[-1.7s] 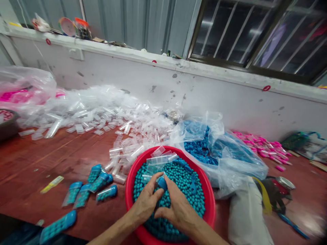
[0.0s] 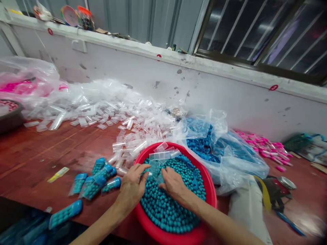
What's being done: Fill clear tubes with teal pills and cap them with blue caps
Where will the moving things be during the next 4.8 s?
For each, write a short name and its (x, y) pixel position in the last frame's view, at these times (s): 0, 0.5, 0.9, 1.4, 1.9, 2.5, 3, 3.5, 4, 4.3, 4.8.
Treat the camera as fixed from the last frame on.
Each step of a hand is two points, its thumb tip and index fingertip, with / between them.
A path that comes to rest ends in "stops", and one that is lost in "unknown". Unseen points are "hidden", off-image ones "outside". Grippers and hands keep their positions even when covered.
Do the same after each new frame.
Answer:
clear plastic tube: (160, 179) (165, 198) (170, 190) (167, 205) (163, 183) (165, 185) (163, 185) (160, 186) (163, 188) stops
left hand: (148, 171)/(152, 167) (154, 179)/(160, 177) (168, 186)/(170, 186) (162, 179)/(164, 176) (165, 181)/(165, 174) (171, 182)/(168, 181) (171, 179)/(168, 183) (168, 177)/(165, 180) (171, 180)/(168, 180) stops
right hand: (162, 185)/(162, 176) (167, 205)/(162, 195) (172, 185)/(167, 191) (172, 216)/(162, 194) (174, 188)/(166, 168) (170, 188)/(167, 179) (168, 188)/(166, 180) (188, 178)/(190, 177) (186, 177)/(178, 174) (178, 180)/(176, 182) (174, 184)/(168, 175)

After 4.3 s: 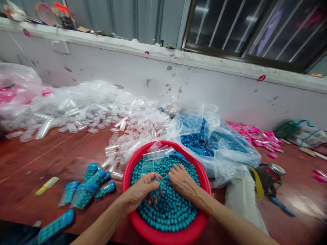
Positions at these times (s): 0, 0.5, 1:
left hand: (162, 183)/(162, 181) (163, 182)/(162, 180) (161, 184)/(162, 173)
right hand: (172, 178)/(170, 180) (167, 183)/(161, 175) (164, 180)/(165, 183)

